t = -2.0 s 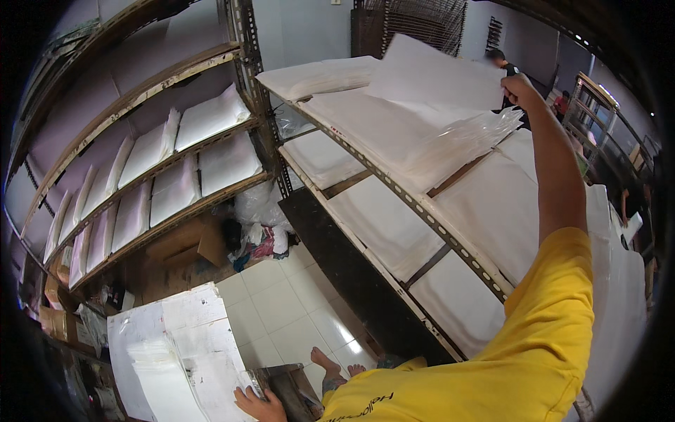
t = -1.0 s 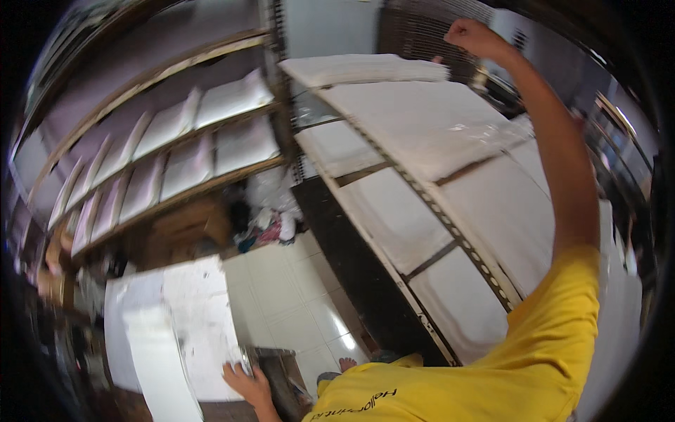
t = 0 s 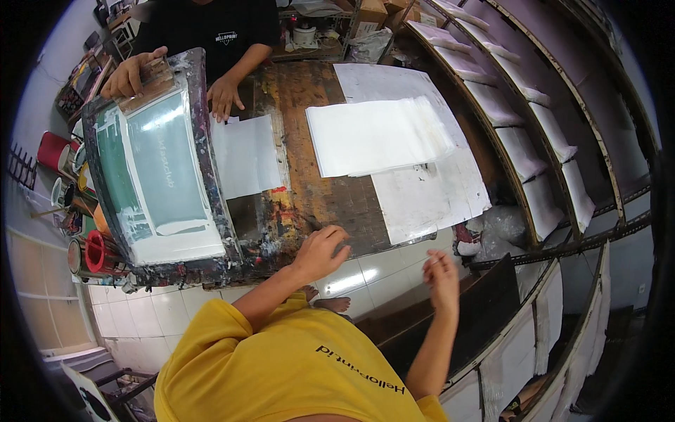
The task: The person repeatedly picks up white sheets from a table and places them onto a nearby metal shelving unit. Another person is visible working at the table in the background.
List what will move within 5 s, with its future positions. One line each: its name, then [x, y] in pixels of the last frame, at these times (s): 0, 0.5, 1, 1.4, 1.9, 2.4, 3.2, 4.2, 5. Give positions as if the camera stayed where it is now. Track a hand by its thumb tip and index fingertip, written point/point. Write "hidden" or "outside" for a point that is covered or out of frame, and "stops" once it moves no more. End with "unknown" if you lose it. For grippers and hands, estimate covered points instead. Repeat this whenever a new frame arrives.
translucent white printed sheet: [245, 156] [273, 162] [280, 170] [274, 158] [389, 228] [560, 286] [599, 336] hidden hidden
left hand: [347, 248]/[346, 237] [343, 199]/[331, 193] [355, 190]/[342, 186] [353, 181]/[338, 174] [409, 280]/[394, 273] [396, 267]/[383, 263] [366, 247]/[356, 247] [374, 256]/[366, 255] [382, 240]/[373, 239]
right hand: [432, 258]/[429, 255] [403, 309]/[400, 309] [392, 294]/[388, 294] [389, 269]/[385, 269] [421, 253]/[425, 250] [595, 277]/[594, 271] [586, 379]/[582, 383] [598, 289]/[597, 287] [406, 316]/[404, 316]

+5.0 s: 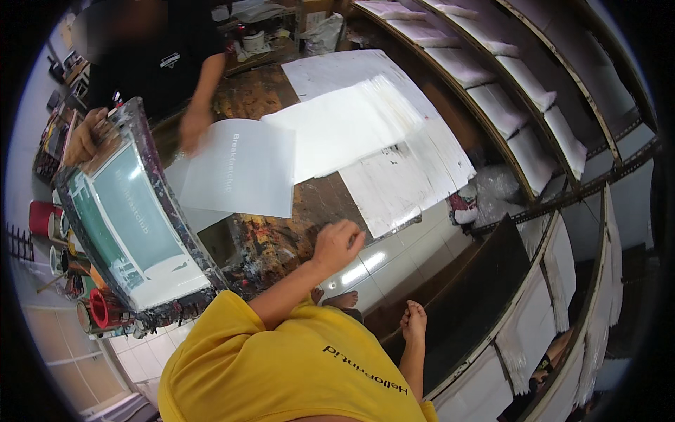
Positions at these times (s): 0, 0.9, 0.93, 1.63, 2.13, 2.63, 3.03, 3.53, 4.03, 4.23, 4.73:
translucent white printed sheet: [241, 169] [319, 218] [324, 219] [463, 242] [582, 383] [526, 419] [527, 409] [541, 421] stops
left hand: [361, 235]/[352, 236] [358, 264]/[355, 259] [361, 270]/[359, 265] [411, 303]/[414, 298] [381, 316]/[379, 310] [374, 333]/[373, 326] [364, 336]/[364, 328] [375, 333]/[375, 324] [342, 274]/[342, 250] [330, 279]/[332, 248] [337, 259]/[334, 240]
right hand: [410, 302]/[408, 302] [384, 280]/[385, 269] [381, 277]/[382, 266] [509, 217]/[509, 213] unknown

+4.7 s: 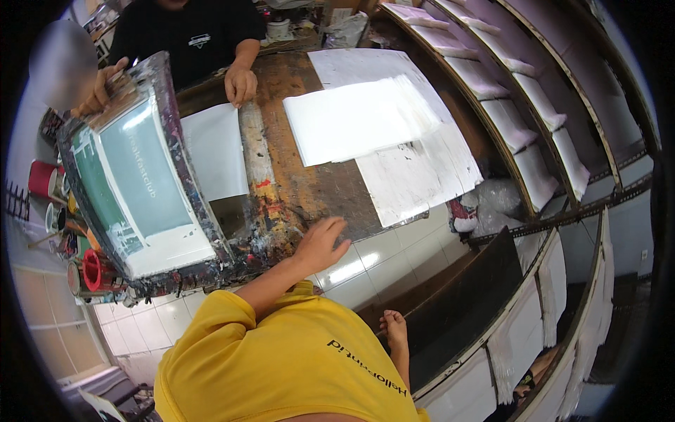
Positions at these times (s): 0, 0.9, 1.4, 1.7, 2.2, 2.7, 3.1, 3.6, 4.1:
translucent white printed sheet: [216, 151] [285, 185] [380, 237] [468, 257] [588, 375] outside outside outside outside
left hand: [346, 244]/[345, 225] [357, 199]/[347, 198] [412, 280]/[399, 276] [431, 312]/[420, 304] [375, 311]/[374, 299] [375, 315]/[375, 304] [356, 310]/[356, 300] [374, 316]/[376, 307] [403, 307]/[416, 290]
right hand: [387, 310]/[385, 313] [384, 308]/[382, 307] [424, 258]/[428, 255] [518, 238]/[515, 231] unknown

